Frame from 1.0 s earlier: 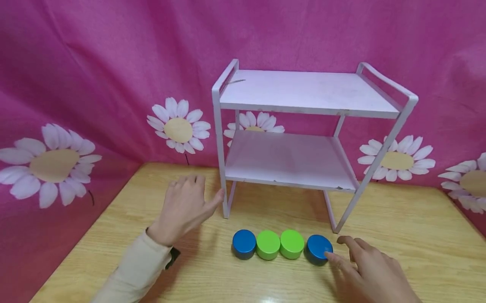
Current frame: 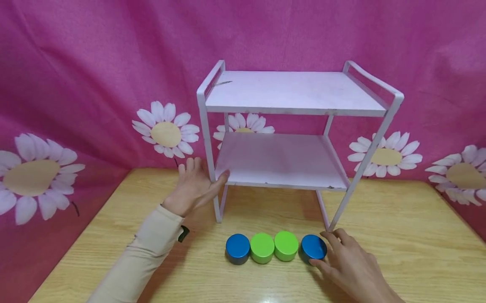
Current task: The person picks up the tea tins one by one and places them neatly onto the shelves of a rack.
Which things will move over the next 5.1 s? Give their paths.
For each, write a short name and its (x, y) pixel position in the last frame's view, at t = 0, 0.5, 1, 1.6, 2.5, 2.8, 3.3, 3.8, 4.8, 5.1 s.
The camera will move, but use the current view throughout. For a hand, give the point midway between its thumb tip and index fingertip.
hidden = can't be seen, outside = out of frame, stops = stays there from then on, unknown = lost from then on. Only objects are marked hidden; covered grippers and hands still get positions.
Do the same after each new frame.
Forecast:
round blue tea tin: (313, 250) (313, 248) (311, 247) (311, 247) (311, 248) (311, 247) (312, 243) (310, 232) (285, 197) (275, 185)
right hand: (316, 244) (313, 245) (308, 244) (307, 243) (307, 244) (306, 244) (307, 239) (308, 228) (282, 194) (271, 184)

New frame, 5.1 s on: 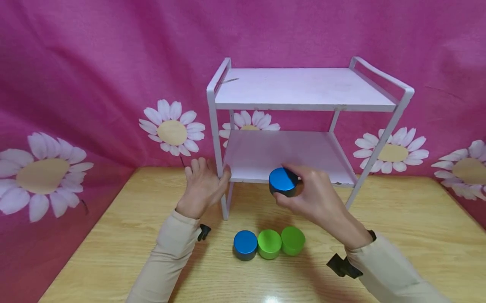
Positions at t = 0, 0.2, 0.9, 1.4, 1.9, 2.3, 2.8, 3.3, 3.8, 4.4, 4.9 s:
round blue tea tin: (283, 182) (275, 176) (253, 164) (245, 162) stops
right hand: (279, 181) (272, 174) (249, 164) (242, 162) (241, 161) (240, 161) (241, 161) (247, 164) (268, 167) (289, 176) (299, 195)

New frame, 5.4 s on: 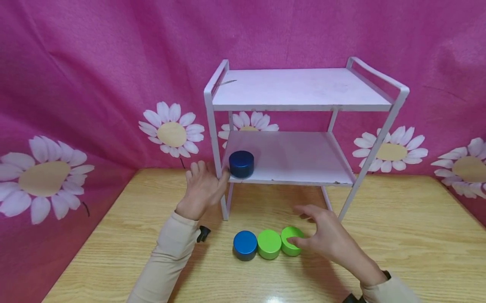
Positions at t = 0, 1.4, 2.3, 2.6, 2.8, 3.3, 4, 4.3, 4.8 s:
round green tea tin: (292, 241) (293, 239) (293, 235) (294, 233) (294, 232) (293, 228) (294, 210) (294, 200) (287, 190)
right hand: (291, 221) (288, 234) (290, 229) (290, 227) (290, 226) (288, 223) (289, 204) (288, 195) (283, 185)

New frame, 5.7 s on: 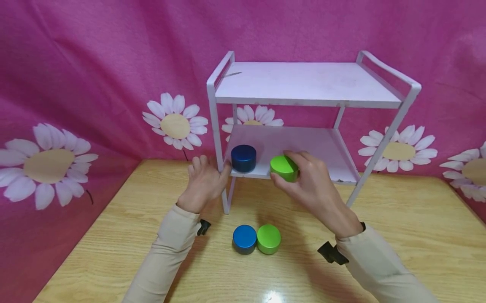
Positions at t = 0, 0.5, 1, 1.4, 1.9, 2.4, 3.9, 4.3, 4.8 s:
round green tea tin: (283, 168) (277, 161) (275, 159) stops
right hand: (279, 165) (272, 161) (270, 159) (268, 158) (269, 157) (270, 155) (278, 188) (270, 214) (265, 230)

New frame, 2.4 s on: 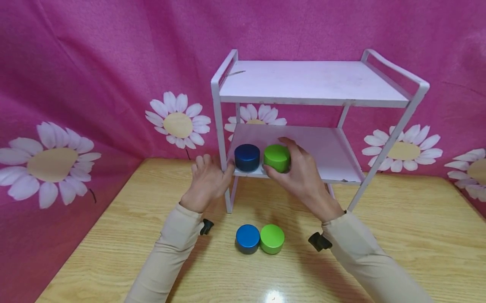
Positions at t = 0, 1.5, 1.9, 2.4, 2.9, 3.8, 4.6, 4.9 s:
right hand: (274, 154) (282, 187) (273, 214) (269, 230) (270, 235) stops

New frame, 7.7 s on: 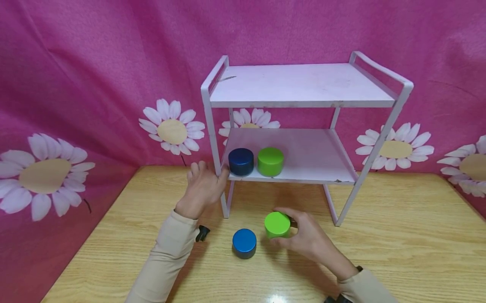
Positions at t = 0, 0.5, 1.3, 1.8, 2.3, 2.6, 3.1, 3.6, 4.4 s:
round green tea tin: (277, 226) (280, 222) (283, 218) (284, 215) (285, 214) (286, 213) (284, 206) (287, 200) (294, 193)
right hand: (274, 222) (277, 218) (280, 214) (280, 212) (280, 209) (281, 208) (280, 202) (282, 195) (290, 189)

